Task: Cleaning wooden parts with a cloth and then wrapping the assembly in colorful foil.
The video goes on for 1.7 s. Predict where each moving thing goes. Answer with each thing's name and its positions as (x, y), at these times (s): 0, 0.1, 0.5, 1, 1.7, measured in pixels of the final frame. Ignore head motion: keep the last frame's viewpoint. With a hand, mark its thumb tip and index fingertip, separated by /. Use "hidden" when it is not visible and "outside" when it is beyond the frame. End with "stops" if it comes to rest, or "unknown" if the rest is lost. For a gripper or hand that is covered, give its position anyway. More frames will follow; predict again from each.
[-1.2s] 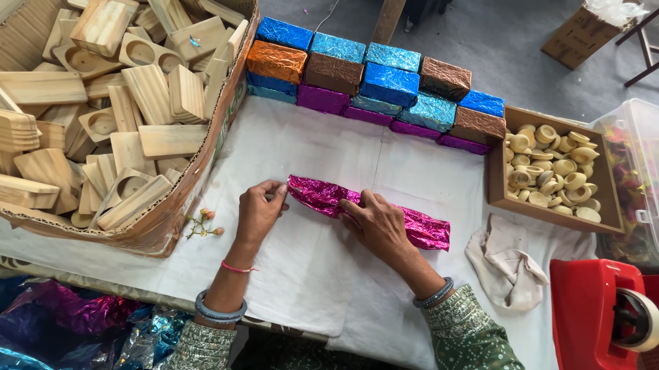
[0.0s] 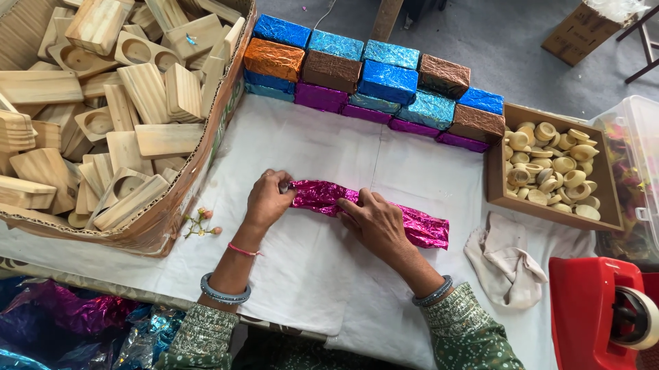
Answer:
magenta foil-wrapped package: (369, 213) (369, 212) (386, 216) stops
left hand: (297, 190)/(290, 182) (296, 186)/(292, 178) (326, 184)/(329, 182) (323, 179)/(330, 181) (325, 205)/(324, 202)

